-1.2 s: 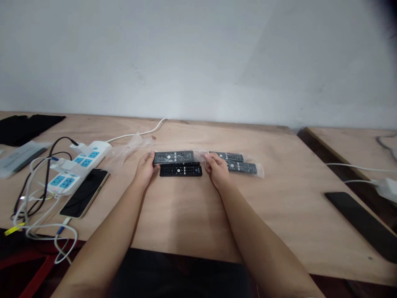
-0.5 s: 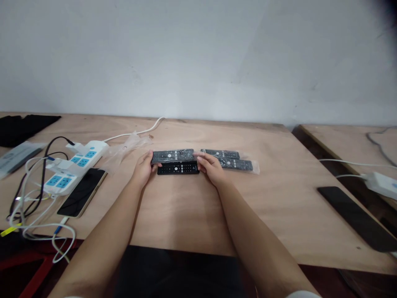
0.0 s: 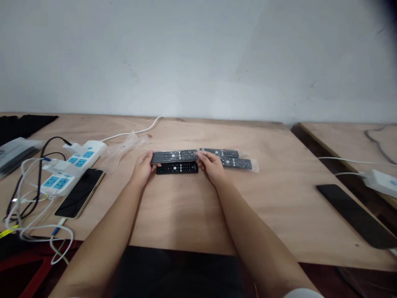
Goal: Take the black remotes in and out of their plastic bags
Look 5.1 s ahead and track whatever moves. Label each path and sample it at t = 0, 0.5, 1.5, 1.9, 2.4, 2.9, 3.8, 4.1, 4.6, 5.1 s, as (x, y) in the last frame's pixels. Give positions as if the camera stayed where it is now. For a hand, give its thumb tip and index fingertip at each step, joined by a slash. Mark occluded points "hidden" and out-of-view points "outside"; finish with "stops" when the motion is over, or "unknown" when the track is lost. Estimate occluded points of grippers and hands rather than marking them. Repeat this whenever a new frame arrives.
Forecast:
black remote control: (174, 156) (181, 152) (181, 151) (181, 151) (181, 152) (178, 156) (175, 160) stops
clear plastic bag: (176, 156) (173, 153) (160, 151) (153, 151) (147, 150) (130, 143) (129, 157) stops
left hand: (153, 149)/(158, 156) (148, 149)/(152, 152) (152, 148)/(155, 161) (151, 148)/(152, 159) (155, 150)/(154, 159) (125, 142)/(139, 143) (169, 167)/(166, 158) (169, 167)/(166, 158) (169, 167)/(165, 158) (165, 160)/(163, 157)
right hand: (198, 153)/(195, 155) (202, 151)/(202, 152) (200, 152)/(201, 152) (200, 152)/(201, 153) (199, 153)/(200, 152) (196, 155)/(196, 155) (192, 160)/(193, 155) (192, 161)/(193, 155) (203, 160)/(197, 155) (211, 160)/(208, 149)

